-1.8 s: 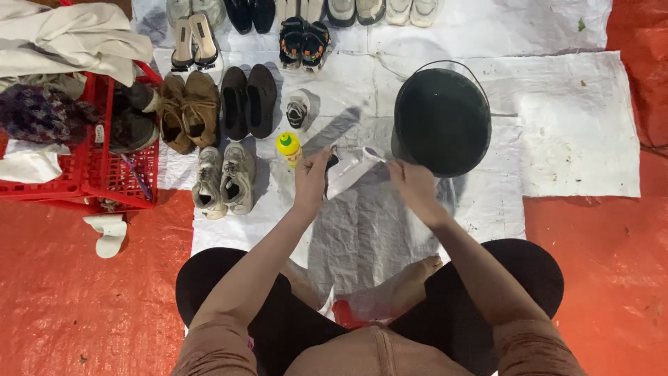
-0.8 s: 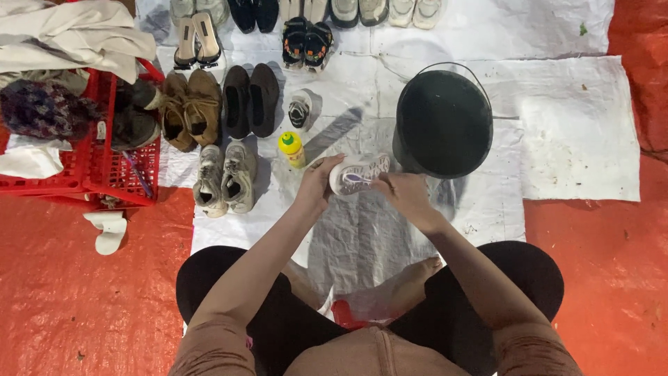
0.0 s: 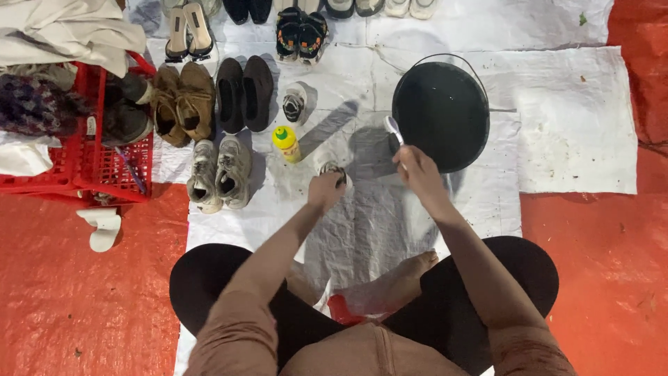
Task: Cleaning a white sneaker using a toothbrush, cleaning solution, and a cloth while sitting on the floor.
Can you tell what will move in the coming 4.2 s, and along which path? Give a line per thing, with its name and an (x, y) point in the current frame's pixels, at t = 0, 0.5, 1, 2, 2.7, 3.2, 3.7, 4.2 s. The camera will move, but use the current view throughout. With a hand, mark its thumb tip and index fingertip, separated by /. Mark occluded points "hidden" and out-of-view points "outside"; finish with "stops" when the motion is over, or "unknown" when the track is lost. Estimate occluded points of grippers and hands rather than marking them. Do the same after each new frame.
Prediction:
small white sneaker with bear patch: (334, 175) (348, 190) (348, 190) (348, 190) (348, 190) (347, 190) (343, 200) (359, 162)
white and purple toothbrush: (400, 141) (404, 168) (392, 179) (402, 169) (404, 167) (399, 172) (401, 171) (385, 164)
yellow cleaning solution bottle: (286, 143) (286, 143) (302, 126) (317, 115) (293, 143) stops
left hand: (342, 183)/(342, 183) (319, 185)/(295, 180) (313, 135)/(301, 113) (328, 134)/(310, 107) (308, 157)/(271, 144) (371, 210)/(347, 197) (348, 201)/(343, 200) (328, 167)/(321, 140)
right hand: (402, 148)/(395, 165) (403, 160)/(390, 169) (383, 172)/(375, 172) (396, 157)/(385, 155) (398, 160)/(388, 155) (394, 164)/(384, 160) (391, 169)/(384, 162) (390, 163)/(390, 175)

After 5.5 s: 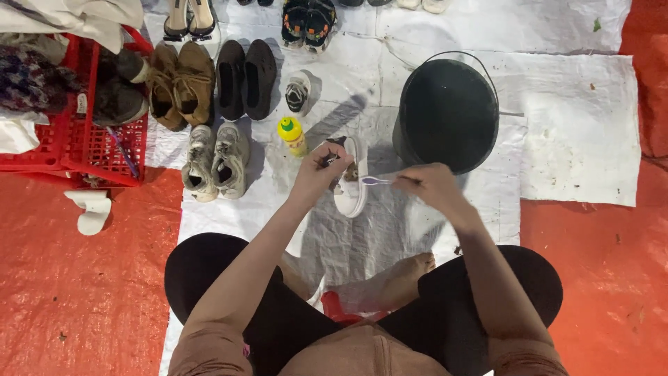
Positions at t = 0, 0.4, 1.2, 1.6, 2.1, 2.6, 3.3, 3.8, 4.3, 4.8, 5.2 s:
small white sneaker with bear patch: (350, 180) (339, 183) (346, 201) (345, 200) (349, 197) (352, 206) (356, 208) (355, 208) (354, 206) (353, 191) (350, 189)
white and purple toothbrush: (388, 181) (388, 186) (373, 204) (361, 212) (365, 216) (393, 183) (392, 177) (390, 179) (394, 176) (386, 177) (379, 179)
left hand: (350, 159)/(344, 160) (349, 151)/(343, 158) (363, 163)/(361, 183) (363, 164)/(359, 183) (363, 162)/(359, 183) (362, 165)/(359, 187) (354, 161)/(364, 169) (354, 161)/(362, 170) (341, 157)/(349, 167) (324, 139)/(338, 153) (318, 137)/(333, 150)
right hand: (391, 177)/(397, 181) (390, 181)/(413, 190) (372, 205)/(397, 200) (360, 215)/(384, 209) (366, 216)/(390, 213) (397, 179)/(426, 190) (395, 173)/(418, 194) (397, 177)/(414, 196) (401, 173)/(410, 198) (395, 176)/(401, 199) (384, 174)/(392, 199)

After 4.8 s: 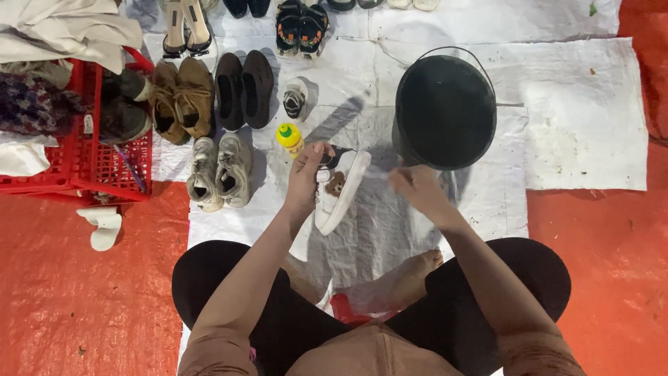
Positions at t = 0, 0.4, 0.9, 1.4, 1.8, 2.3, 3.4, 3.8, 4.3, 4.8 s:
small white sneaker with bear patch: (340, 189) (339, 189) (341, 188) (361, 164) (355, 150) (362, 151) (363, 158) (361, 156) (354, 148) (348, 146)
white and purple toothbrush: (383, 176) (377, 177) (383, 162) (396, 152) (377, 168) (389, 152) (382, 157) (386, 164) (400, 140) (398, 142)
left hand: (319, 141)/(333, 154) (313, 140)/(328, 153) (316, 143)/(333, 159) (345, 153)/(336, 148) (335, 155)/(323, 142) (342, 158)/(336, 137) (335, 156)/(335, 141) (329, 154)/(335, 138) (330, 155)/(324, 128) (319, 151)/(313, 130)
right hand: (392, 173)/(400, 196) (380, 173)/(391, 197) (390, 165)/(395, 185) (405, 155)/(403, 174) (386, 176)/(392, 180) (396, 158)/(402, 171) (388, 160)/(398, 167) (388, 167)/(400, 174) (409, 148)/(412, 159) (406, 148)/(406, 160)

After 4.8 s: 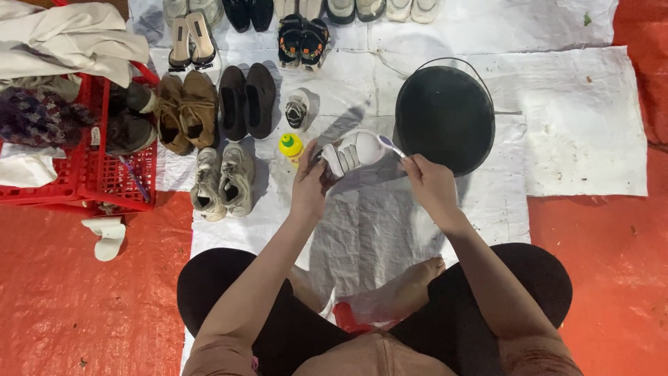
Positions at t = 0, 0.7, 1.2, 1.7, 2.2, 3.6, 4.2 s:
small white sneaker with bear patch: (350, 156) (375, 171) (376, 166) (372, 168) (365, 168) stops
white and purple toothbrush: (399, 151) (405, 137) (416, 132) (393, 156) hidden (486, 123) (392, 164)
left hand: (321, 161)/(315, 140) (345, 174)/(349, 167) (358, 180)/(353, 152) (354, 175)/(350, 153) (350, 172)/(345, 154) (331, 157)/(340, 154) (343, 161)/(344, 148)
right hand: (407, 158)/(407, 169) (379, 179)/(385, 139) (424, 143)/(413, 146) (395, 169)/(399, 171) (396, 175)/(404, 183) (490, 134)/(489, 142) (407, 171)/(406, 166)

